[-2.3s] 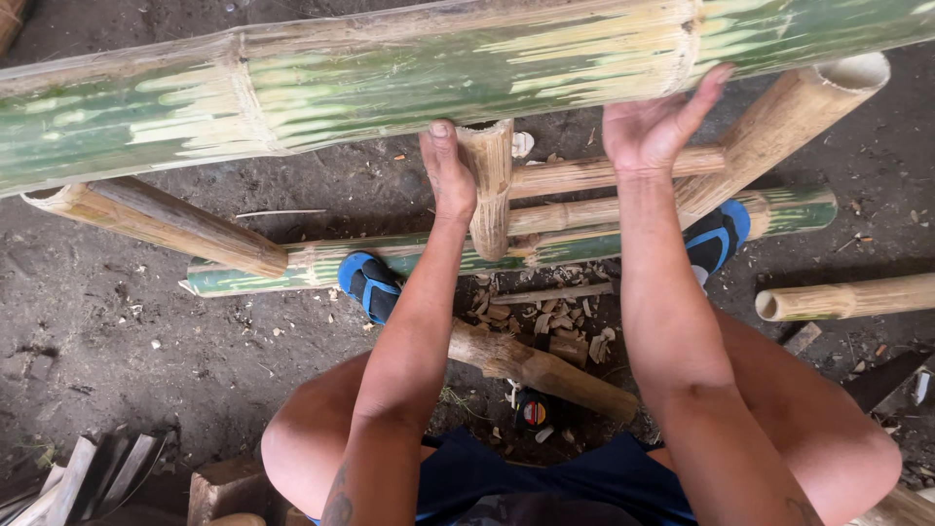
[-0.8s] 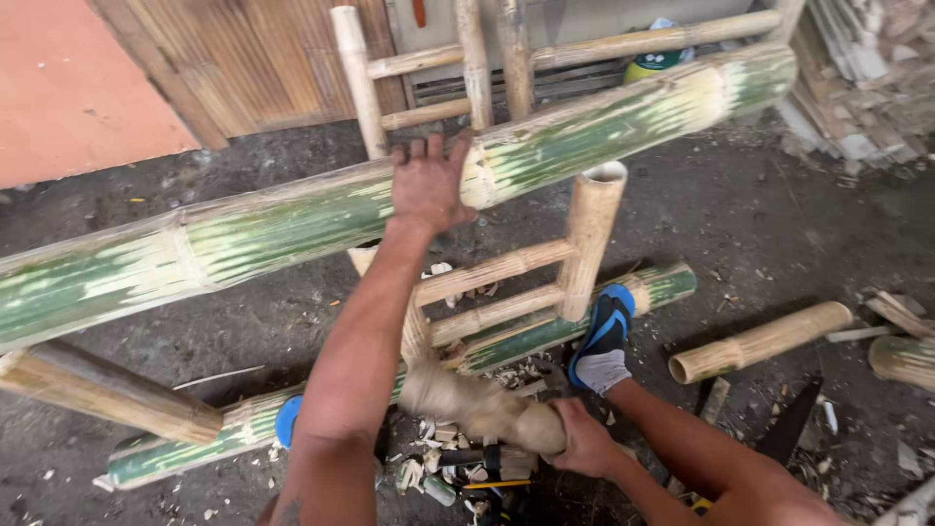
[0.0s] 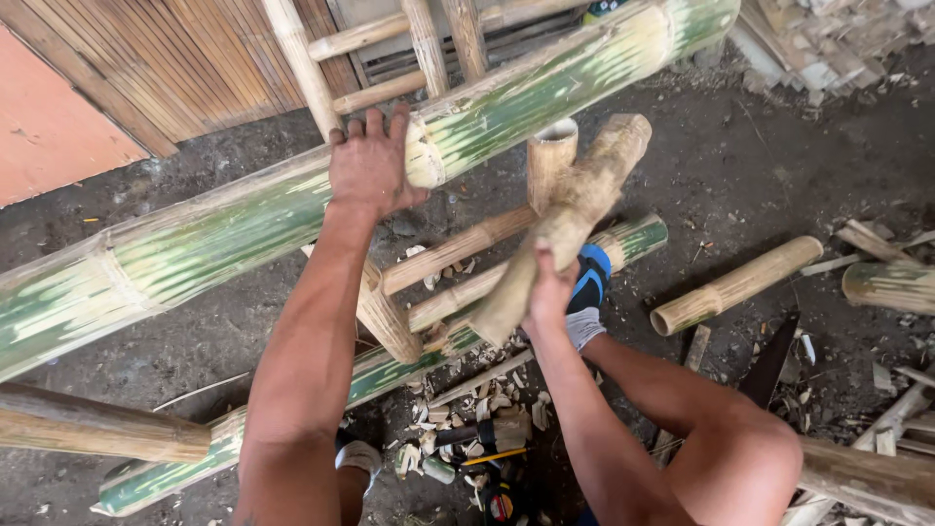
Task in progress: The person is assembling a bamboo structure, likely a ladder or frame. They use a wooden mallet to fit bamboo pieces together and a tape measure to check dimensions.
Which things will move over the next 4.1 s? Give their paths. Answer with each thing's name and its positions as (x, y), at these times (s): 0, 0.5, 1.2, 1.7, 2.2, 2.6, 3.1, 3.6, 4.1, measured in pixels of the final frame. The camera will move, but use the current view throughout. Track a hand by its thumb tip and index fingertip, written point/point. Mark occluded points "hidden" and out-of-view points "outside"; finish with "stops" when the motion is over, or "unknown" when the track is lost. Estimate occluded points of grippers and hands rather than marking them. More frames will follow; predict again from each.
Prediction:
thick green bamboo pole: (329, 197) (322, 198) (331, 198) (325, 200) (327, 198) (319, 205) (318, 191) (306, 187) (303, 189)
bamboo frame with posts and rungs: (387, 321) (387, 321) (387, 321) (387, 321) (387, 321) (387, 321) (368, 326) (354, 324) (339, 334)
frayed bamboo club mallet: (567, 222) (563, 200) (650, 171) (558, 67) (654, 85) (497, 90) (415, 151) (395, 158) (408, 171)
left hand: (424, 205)/(397, 106) (426, 203)/(402, 107) (426, 206)/(406, 109) (431, 205)/(410, 109) (435, 209)/(413, 112) (430, 206)/(386, 125) (348, 264)/(319, 234) (292, 252)/(303, 218) (259, 240)/(282, 226)
right hand: (534, 245)/(553, 241) (561, 216)/(548, 214) (597, 222)/(654, 212) (593, 123)/(638, 49) outside (516, 109)/(533, 62) (491, 167)/(463, 50) (499, 201)/(502, 87) (527, 215)/(538, 104)

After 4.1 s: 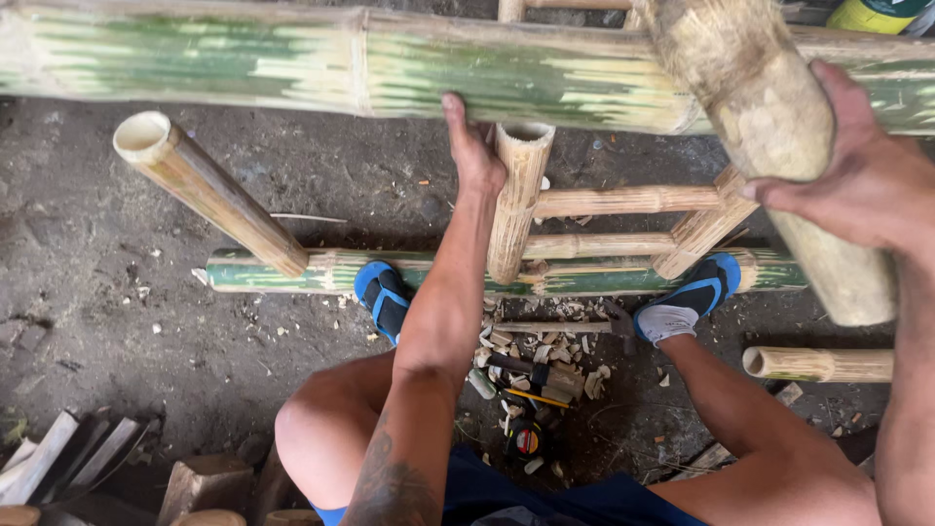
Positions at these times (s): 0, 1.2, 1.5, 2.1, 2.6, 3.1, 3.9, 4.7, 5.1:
thick green bamboo pole: (511, 70) (513, 96) (503, 91) (502, 83) (495, 91) (504, 88) (448, 144) stops
bamboo frame with posts and rungs: (510, 231) (510, 231) (510, 231) (510, 231) (510, 231) (510, 231) (496, 254) (509, 226) (510, 241)
frayed bamboo club mallet: (752, 95) (432, 222) (445, 237) (487, 299) (752, 64) (729, 88) (548, 95) (548, 107) (524, 136)
left hand: (452, 106)/(455, 101) (325, 92)/(317, 84) (334, 97)/(333, 93) (334, 97)/(325, 91) (326, 105)/(326, 89) (331, 103)/(330, 106) (551, 190)/(521, 147) (563, 235)/(513, 190) (558, 246)/(527, 207)
right hand: (753, 198)/(842, 77) (415, 261)/(441, 244) (429, 264)/(426, 257) (492, 384)/(512, 314) (748, 109)/(805, 15) (649, 152)/(717, 14) (558, 177)/(592, 100) (529, 155)/(570, 31) (543, 238)/(593, 124)

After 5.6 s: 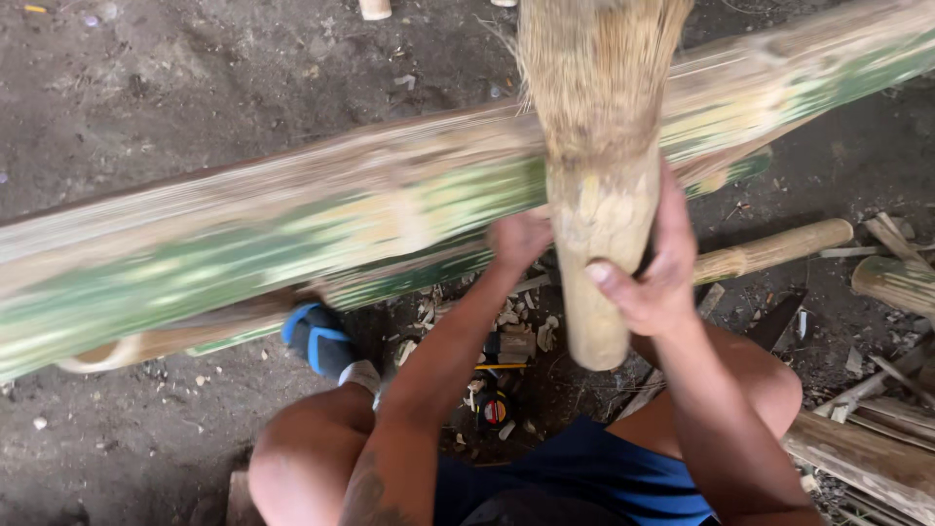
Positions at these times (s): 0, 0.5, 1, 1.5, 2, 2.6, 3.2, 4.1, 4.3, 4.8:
thick green bamboo pole: (511, 172) (511, 172) (399, 66) (388, 54) (341, 50) (263, 75) (348, 45) (379, 48) (347, 38) (390, 52)
bamboo frame with posts and rungs: (526, 234) (523, 190) stops
frayed bamboo club mallet: (599, 139) (496, 58) (240, 132) (176, 126) (347, 103) (253, 143) (348, 263) (171, 11) (6, 68) (47, 130)
left hand: (547, 193)/(521, 172) (489, 184)/(486, 172) outside/(30, 158) (25, 190)/(60, 132) (7, 180)/(47, 127) (3, 187)/(44, 142) outside outside outside outside
right hand: (592, 262)/(642, 149) (537, 159)/(560, 17) (333, 244)/(325, 98) (256, 195)/(183, 73) (227, 136)/(209, 23) (100, 66)/(134, 12) (430, 279)/(396, 196) outside (159, 170)/(103, 18) (146, 163)/(136, 59)

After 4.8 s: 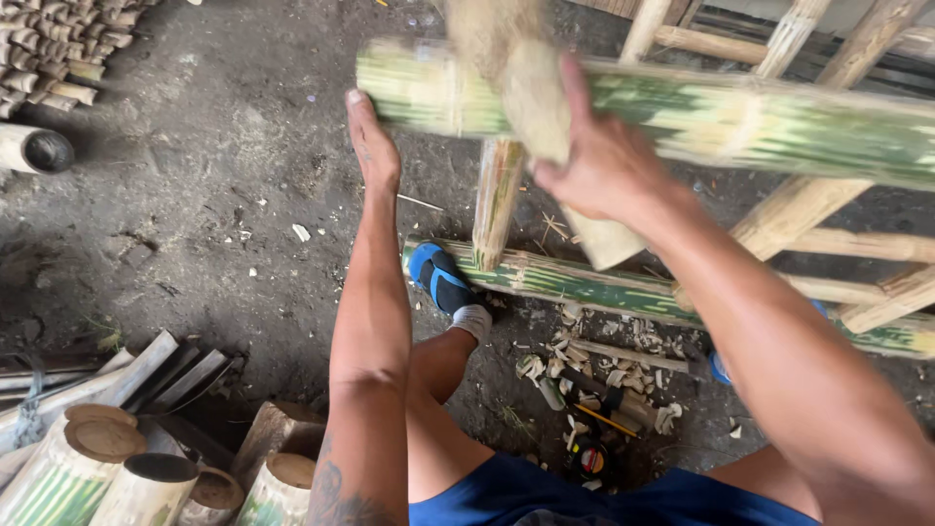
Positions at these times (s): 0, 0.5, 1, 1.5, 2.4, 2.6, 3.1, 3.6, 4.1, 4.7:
thick green bamboo pole: (738, 124) (735, 143) (835, 185) (842, 154) (821, 169) (807, 157) (785, 159) (783, 170) (784, 206) (739, 204)
frayed bamboo club mallet: (529, 88) (633, 118) (748, 151) (856, 175) outside outside outside outside outside outside
left hand: (358, 105)/(354, 92) (344, 123)/(356, 111) (438, 154)/(418, 130) (726, 192)/(728, 89) (719, 197)/(720, 103) (725, 194)/(724, 102) (725, 193)/(731, 103) (724, 200)/(736, 110) (859, 260)/(917, 176) (801, 244)/(789, 232)

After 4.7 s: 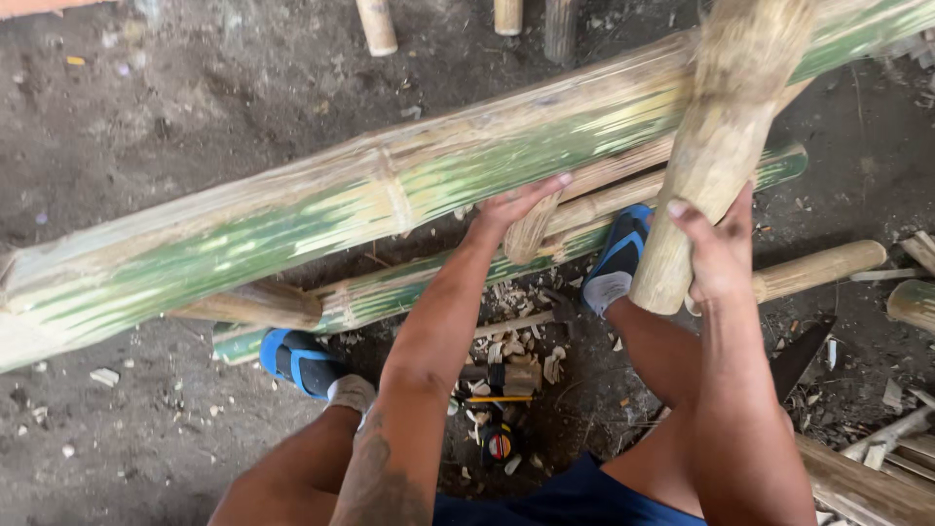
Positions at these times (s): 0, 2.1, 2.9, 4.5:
thick green bamboo pole: (497, 149) (426, 139) (331, 141) (278, 163)
bamboo frame with posts and rungs: (526, 234) (526, 234) (526, 234) (411, 257)
frayed bamboo club mallet: (723, 131) hidden (498, 148) (166, 221)
left hand: (559, 171)/(560, 151) (588, 146)/(571, 47) (226, 124)/(176, 80) (290, 180)/(226, 122)

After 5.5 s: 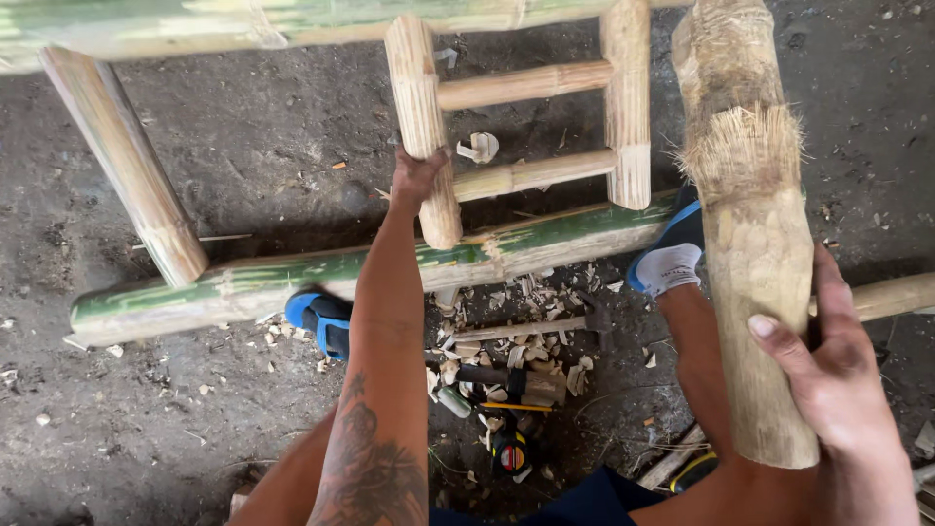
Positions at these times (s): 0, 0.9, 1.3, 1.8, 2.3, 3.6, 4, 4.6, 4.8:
thick green bamboo pole: (416, 12) (414, 53) (410, 40) (427, 60) (428, 63) (338, 62) (288, 101) (396, 64) (396, 64)
bamboo frame with posts and rungs: (431, 183) (436, 189) (434, 179) (435, 197) (434, 196) (382, 176) (409, 198) (424, 178) (424, 178)
frayed bamboo club mallet: (748, 219) (790, 283) (695, 303) (705, 315) (707, 203) hidden hidden (620, 131) (762, 267)
left hand: (443, 154)/(417, 147) (439, 266)/(425, 239) (503, 287)/(495, 232) (508, 297)/(501, 233) (511, 299)/(500, 234) (150, 278)/(156, 285) (162, 285)/(168, 290) (236, 154)/(237, 150) (422, 186)/(425, 185)
right hand: (750, 322)/(803, 247) (782, 316)/(781, 279) (654, 314)/(703, 321) (681, 317)/(665, 319) (636, 227)/(695, 242) unknown

